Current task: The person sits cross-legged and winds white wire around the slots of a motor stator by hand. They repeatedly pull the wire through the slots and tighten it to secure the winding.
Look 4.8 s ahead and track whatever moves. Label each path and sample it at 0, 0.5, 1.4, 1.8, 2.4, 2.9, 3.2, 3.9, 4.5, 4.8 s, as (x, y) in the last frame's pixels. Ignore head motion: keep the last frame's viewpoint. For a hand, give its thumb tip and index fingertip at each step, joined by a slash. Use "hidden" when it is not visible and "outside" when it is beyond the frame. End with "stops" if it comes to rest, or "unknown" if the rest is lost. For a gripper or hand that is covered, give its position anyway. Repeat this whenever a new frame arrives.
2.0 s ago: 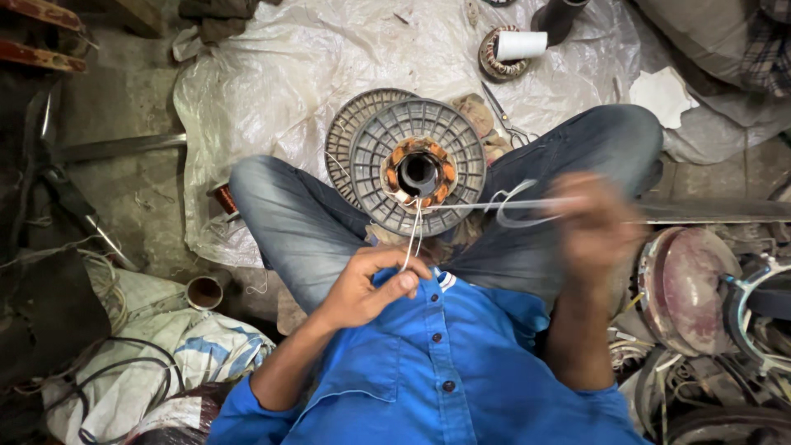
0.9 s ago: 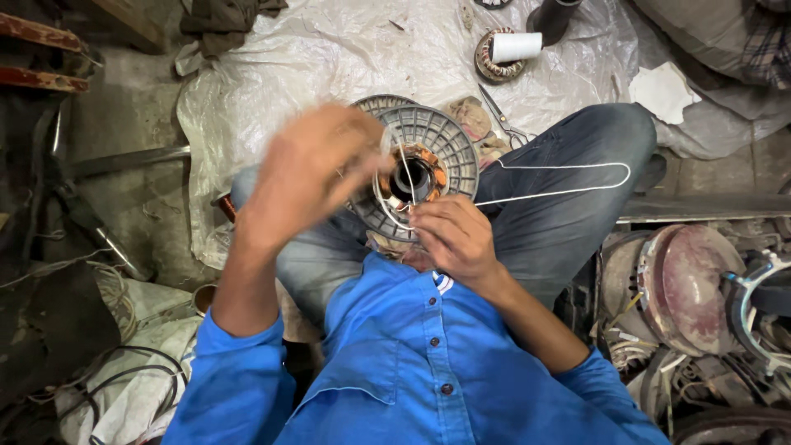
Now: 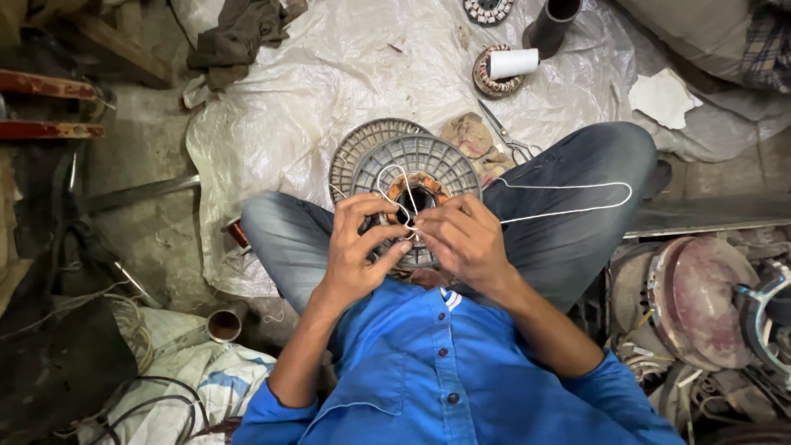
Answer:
white winding wire: (414, 225) (410, 227) (414, 236) (407, 220) (408, 218) (406, 214) (413, 213) (435, 277) (428, 298) (444, 280)
right hand: (419, 233)/(422, 223) (420, 236)/(424, 227) (429, 251)/(433, 244) (417, 226)/(419, 219) (413, 223)/(418, 211) (414, 212)/(419, 200) (425, 210)/(430, 192) (491, 395)/(474, 357) (468, 373)/(463, 363) (423, 259)/(444, 243)

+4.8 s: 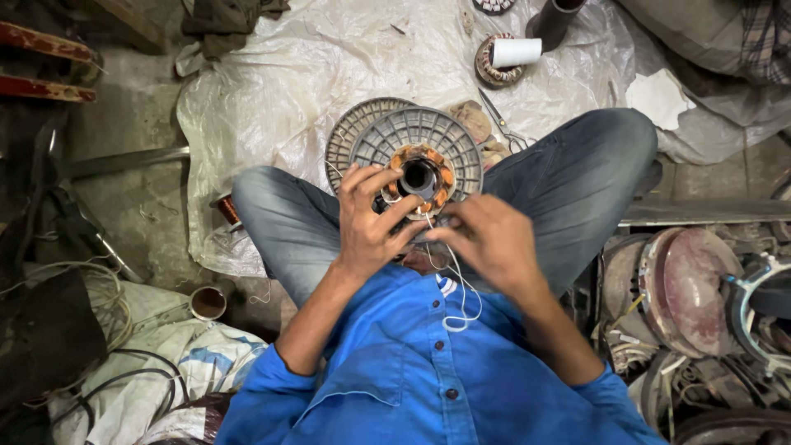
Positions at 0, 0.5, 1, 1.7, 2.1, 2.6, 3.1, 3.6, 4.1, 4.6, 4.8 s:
white winding wire: (452, 262) (420, 239) (423, 241) (422, 246) (421, 251) (421, 241) (421, 242) (432, 256) (481, 256) (464, 264) (459, 251)
left hand: (428, 224)/(417, 201) (429, 224)/(417, 201) (432, 221)/(417, 210) (427, 221)/(419, 203) (427, 220)/(422, 203) (435, 219)/(420, 208) (428, 218)/(420, 202) (423, 219)/(422, 199) (431, 261)/(436, 251) (432, 288)/(429, 274) (417, 281)/(409, 276)
right hand: (432, 240)/(454, 225) (435, 264)/(424, 244) (427, 256)/(426, 244) (425, 261)/(426, 250) (419, 271)/(423, 262) (413, 270)/(419, 263) (414, 274)/(417, 266) (439, 265)/(436, 257) (598, 271)/(574, 271) (532, 229)/(539, 220) (546, 215)/(549, 201)

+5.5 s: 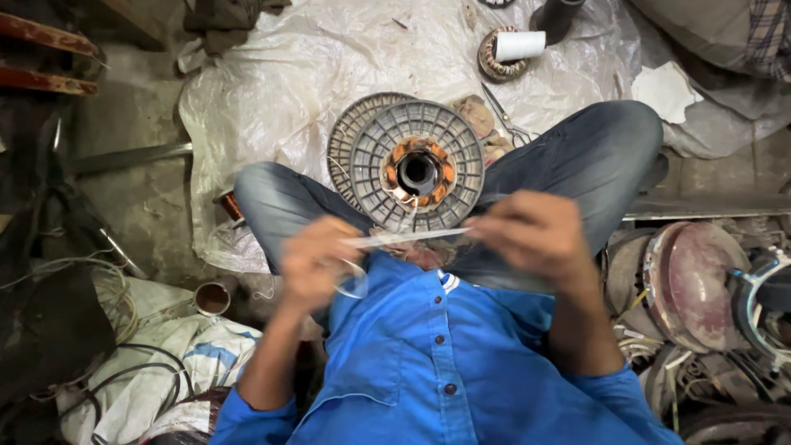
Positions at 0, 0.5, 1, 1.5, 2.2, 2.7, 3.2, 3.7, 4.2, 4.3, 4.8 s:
white winding wire: (402, 237) (441, 219) (410, 264) (458, 270) (407, 210) stops
left hand: (347, 250)/(349, 255) (406, 276)/(392, 233) (385, 292)/(385, 290) (449, 313)/(435, 303) (409, 220)/(402, 211) (408, 221)/(395, 189) (405, 219)/(401, 188) stops
right hand: (474, 233)/(481, 222) (449, 267)/(450, 255) (486, 206)/(488, 192) (488, 195)/(485, 184) (444, 232)/(441, 218) (471, 182)/(472, 176) (469, 175)/(470, 170) (456, 186)/(454, 185) (461, 181)/(460, 178) (459, 181)/(458, 177) (438, 183)/(437, 174)

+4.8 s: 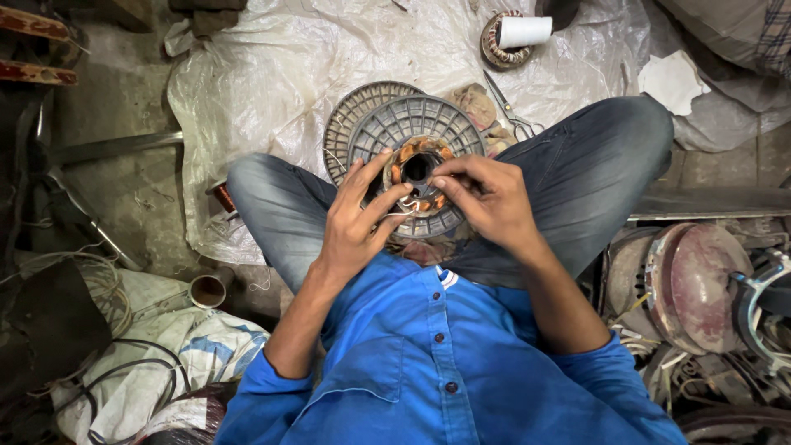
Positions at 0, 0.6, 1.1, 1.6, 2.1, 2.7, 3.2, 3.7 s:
white winding wire: (409, 206) (404, 209) (420, 242) (485, 201) (447, 211) (499, 206) (427, 202) (424, 207)
left hand: (407, 216)/(406, 184) (420, 244)/(417, 234) (429, 313)/(432, 321) (385, 254)/(420, 249) (397, 279)/(429, 258) (408, 252)/(436, 250) (414, 154)/(406, 115) (404, 208)/(405, 189)
right hand: (440, 182)/(439, 172) (438, 233)/(438, 209) (454, 252)/(431, 237) unknown

